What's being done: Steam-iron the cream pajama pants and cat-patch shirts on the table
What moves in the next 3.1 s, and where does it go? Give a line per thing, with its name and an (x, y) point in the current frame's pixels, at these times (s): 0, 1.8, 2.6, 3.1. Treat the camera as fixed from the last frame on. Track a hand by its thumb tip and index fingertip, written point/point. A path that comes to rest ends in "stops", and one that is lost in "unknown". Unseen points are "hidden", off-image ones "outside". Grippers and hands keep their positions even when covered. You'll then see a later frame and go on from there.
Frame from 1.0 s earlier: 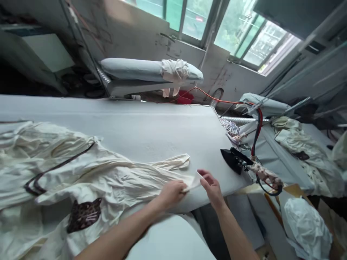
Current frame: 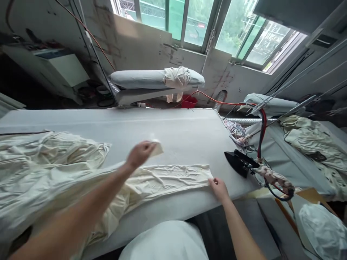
cream cat-patch shirt: (111, 202) (80, 199) (127, 219) (122, 232)
left hand: (164, 146)/(162, 155) (55, 235)/(59, 224) (132, 187)/(125, 191) (128, 196)/(125, 197)
right hand: (209, 178)/(211, 183) (190, 150)/(189, 152) (209, 155)/(206, 149) unknown

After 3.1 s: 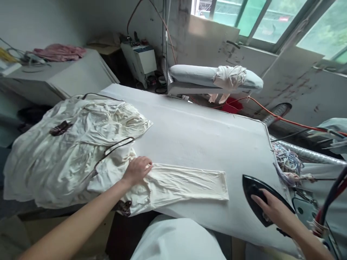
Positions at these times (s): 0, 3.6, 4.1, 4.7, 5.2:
cream cat-patch shirt: (138, 189) (190, 140) (195, 119) (185, 151) (186, 150)

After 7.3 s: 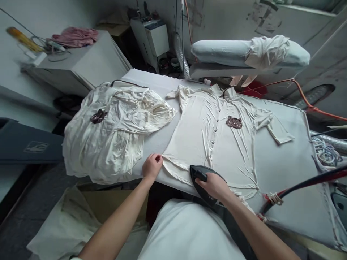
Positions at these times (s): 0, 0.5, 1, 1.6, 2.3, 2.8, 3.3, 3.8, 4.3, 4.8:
black steam iron: (207, 183) (172, 167) (184, 150) (225, 118) (261, 186) (300, 187) stops
cream cat-patch shirt: (213, 137) (207, 133) (206, 127) (202, 130) (212, 129) (213, 143) (201, 184) (198, 165) (196, 162) (208, 168)
left hand: (161, 157)/(161, 157) (156, 150)/(159, 150) (174, 136)/(173, 134) (167, 146)/(164, 153) (170, 144)/(166, 150) (162, 150)/(160, 157) (154, 208)/(155, 200) (172, 121)/(174, 116) (176, 127)/(177, 129) (222, 127)/(218, 129)
right hand: (195, 177)/(203, 182) (163, 166)/(171, 168) (170, 148)/(181, 153) (219, 107)/(225, 111) (256, 178)/(259, 184) (258, 185)/(255, 183) unknown

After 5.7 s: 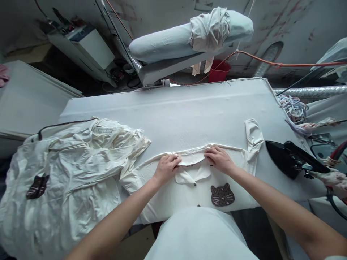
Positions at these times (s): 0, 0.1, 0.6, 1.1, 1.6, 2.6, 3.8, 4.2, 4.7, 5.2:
black steam iron: (285, 158) (285, 158) (285, 158) (285, 158) (285, 158) (212, 165) (191, 173) (178, 156) (154, 160) (195, 146)
cream cat-patch shirt: (190, 188) (192, 187) (190, 189) (181, 187) (190, 186) (190, 189) (168, 189) (180, 189) (183, 187) (180, 182)
left hand: (176, 166)/(180, 162) (177, 160)/(177, 161) (174, 159)/(177, 154) (167, 148)/(164, 152) (205, 138)/(203, 148) (202, 140)/(201, 139) (170, 150)/(170, 150) (153, 159)/(149, 162) (129, 178)/(124, 183) (171, 143)/(169, 145)
right hand: (207, 156)/(203, 155) (204, 150)/(204, 152) (202, 153)/(197, 146) (168, 152)/(172, 157) (205, 164)/(203, 164) (206, 159)/(211, 163) (176, 177)/(183, 179) (166, 149)/(172, 153) (139, 177)/(146, 172) (180, 147)/(188, 147)

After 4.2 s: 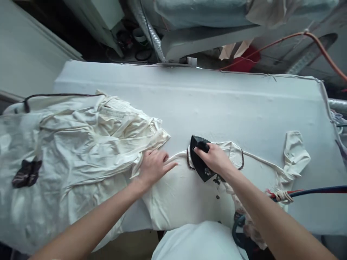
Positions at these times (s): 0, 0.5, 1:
black steam iron: (203, 157) (170, 157) (224, 149)
cream cat-patch shirt: (201, 196) (200, 196) (202, 186)
left hand: (174, 157)/(166, 159) (141, 174)/(135, 179) (195, 141)/(191, 142)
right hand: (195, 150)/(200, 155) (158, 179)/(165, 172) (213, 150)/(220, 151)

